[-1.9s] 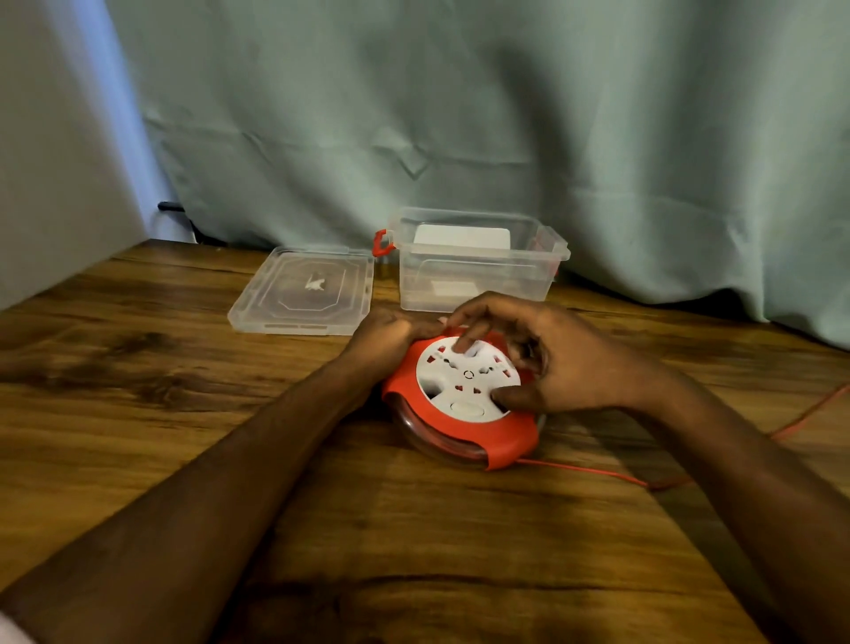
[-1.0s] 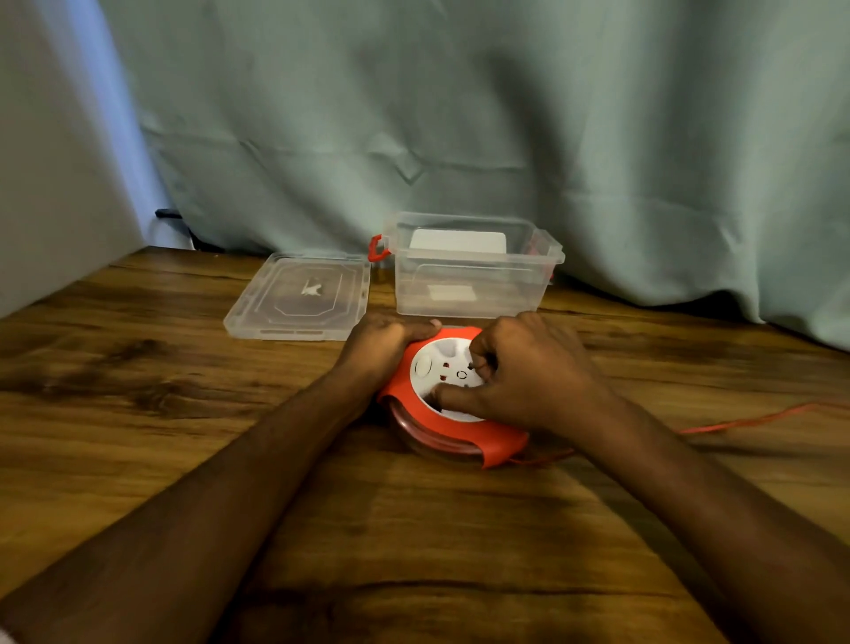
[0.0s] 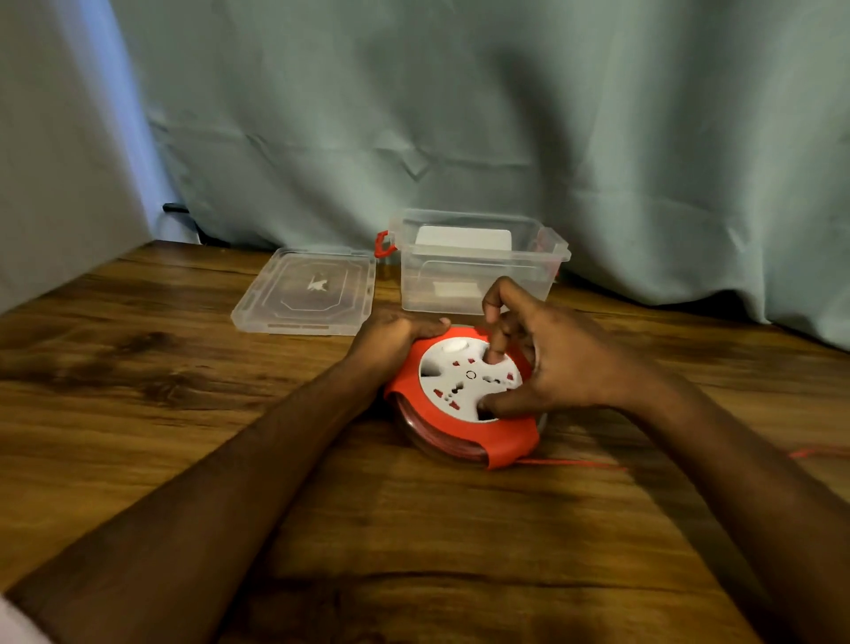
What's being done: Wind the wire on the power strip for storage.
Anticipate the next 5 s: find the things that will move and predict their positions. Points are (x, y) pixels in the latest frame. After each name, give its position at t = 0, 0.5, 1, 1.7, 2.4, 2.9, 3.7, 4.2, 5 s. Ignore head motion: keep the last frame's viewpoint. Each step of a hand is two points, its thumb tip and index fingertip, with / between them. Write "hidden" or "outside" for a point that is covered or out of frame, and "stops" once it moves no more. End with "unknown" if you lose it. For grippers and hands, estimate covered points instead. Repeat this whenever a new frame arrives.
right hand: (478, 410)/(489, 327) (431, 372)/(506, 377) (497, 389)/(467, 339) (439, 381)/(500, 361) (496, 399)/(460, 315) (456, 397)/(496, 356) (498, 395)/(454, 287) (488, 406)/(470, 293) (494, 387)/(468, 345)

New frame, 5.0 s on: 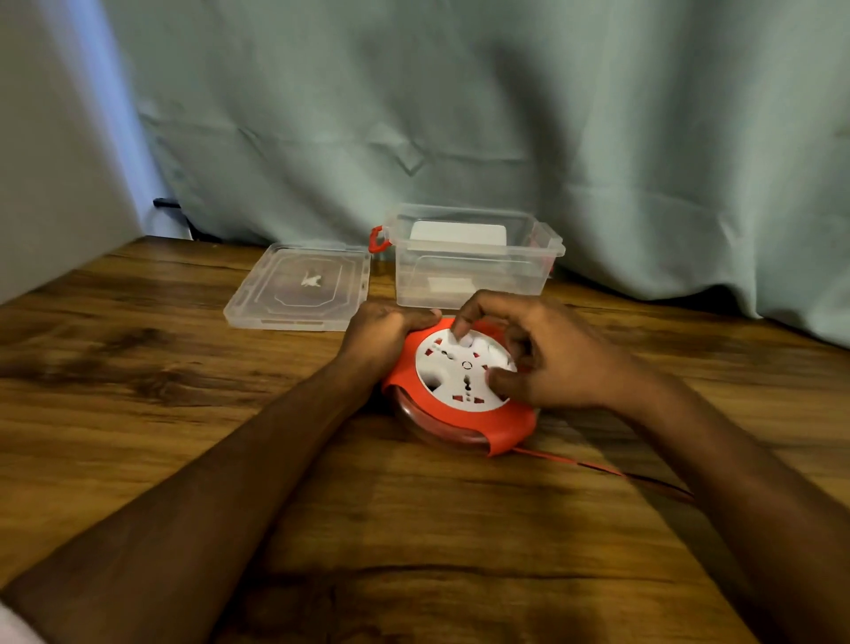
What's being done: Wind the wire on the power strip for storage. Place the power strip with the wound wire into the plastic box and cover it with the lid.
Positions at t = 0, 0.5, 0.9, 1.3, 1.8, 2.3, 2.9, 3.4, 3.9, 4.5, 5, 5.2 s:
red and white round power strip reel: (462, 385) (462, 392) (462, 391) (463, 394) (466, 391) (463, 399) (496, 501) (496, 501) (496, 501) (491, 500) (563, 232) (526, 166)
clear plastic box with red latches: (471, 258) (471, 258) (471, 258) (471, 258) (471, 258) (471, 258) (471, 258) (478, 262) (479, 321) (472, 332) (467, 345) (475, 338)
left hand: (435, 316)/(438, 326) (443, 318)/(443, 329) (443, 317)/(444, 326) (444, 319)/(443, 332) (450, 319)/(445, 329) (448, 324)/(450, 345) (466, 314)/(460, 329) (417, 253)/(392, 223) (360, 283)/(365, 258) (332, 292)/(357, 276) (334, 285)/(369, 259) (336, 285)/(367, 257)
right hand: (490, 382)/(463, 340) (475, 408)/(486, 327) (429, 376)/(502, 383) (491, 397)/(496, 347) (457, 403)/(499, 350) (426, 383)/(478, 375) (536, 281)/(560, 260) (524, 295)/(555, 265) (546, 349)/(588, 324) (490, 482)/(515, 454) (561, 231)/(577, 137) (503, 147)/(512, 56)

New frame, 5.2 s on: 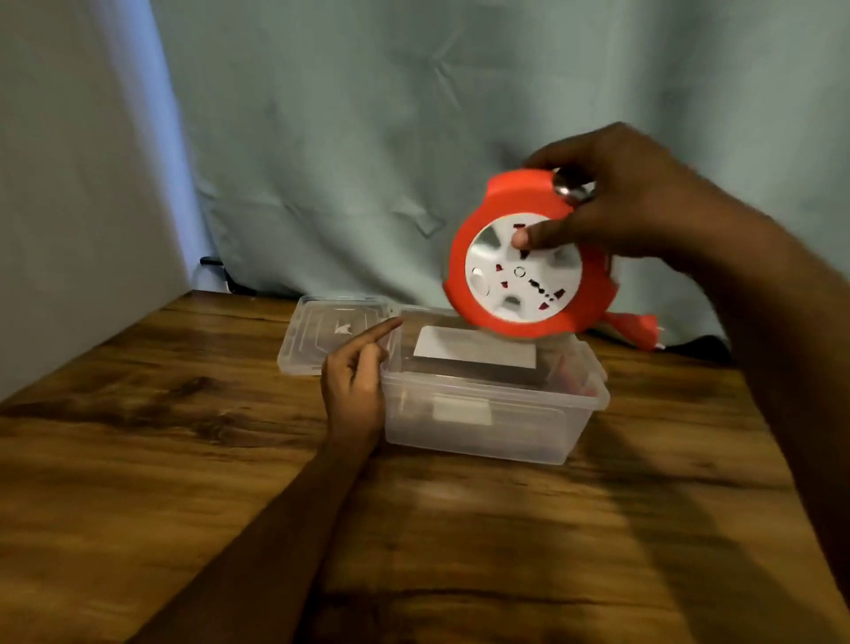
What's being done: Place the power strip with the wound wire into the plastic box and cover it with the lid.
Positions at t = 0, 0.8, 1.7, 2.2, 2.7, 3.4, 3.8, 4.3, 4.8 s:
red and white round power strip reel: (527, 259) (467, 374) stops
clear plastic lid: (332, 332) (332, 332) (329, 288) (424, 244) (472, 340) stops
left hand: (371, 343)/(395, 319) (364, 347)/(373, 346) (291, 262)/(288, 266) (303, 207)/(302, 216) (392, 306)/(389, 327) (432, 309)/(422, 294) (440, 309)/(426, 288) (404, 328)/(379, 302) (402, 325)/(397, 324)
right hand: (509, 244)/(514, 173) (472, 292)/(485, 292) (499, 358)/(506, 376) (588, 316)/(616, 269) (519, 329)/(524, 337) (531, 341)/(524, 337) (539, 337)/(539, 315) (547, 342)/(560, 342) (576, 342)/(598, 352)

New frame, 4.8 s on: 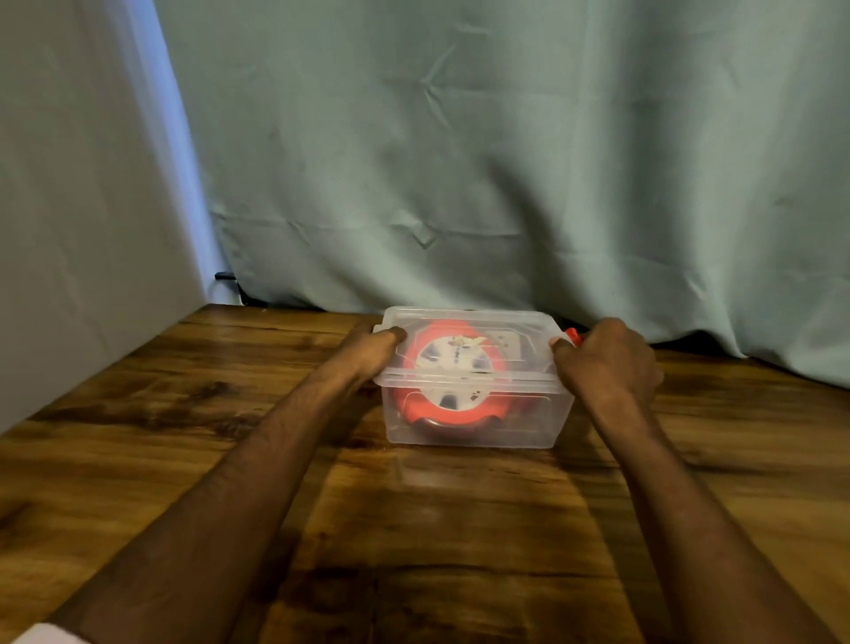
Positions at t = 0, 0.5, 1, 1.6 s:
clear plastic box with red latches: (473, 390) (473, 390) (473, 390) (474, 362)
clear plastic lid: (471, 347) (473, 346) (472, 347) (473, 318)
left hand: (399, 328)/(395, 327) (402, 328)/(400, 356) (390, 323)/(379, 336) (440, 342)/(431, 325)
right hand: (562, 338)/(584, 348) (554, 335)/(569, 349) (559, 337)/(574, 354) (519, 345)/(516, 339)

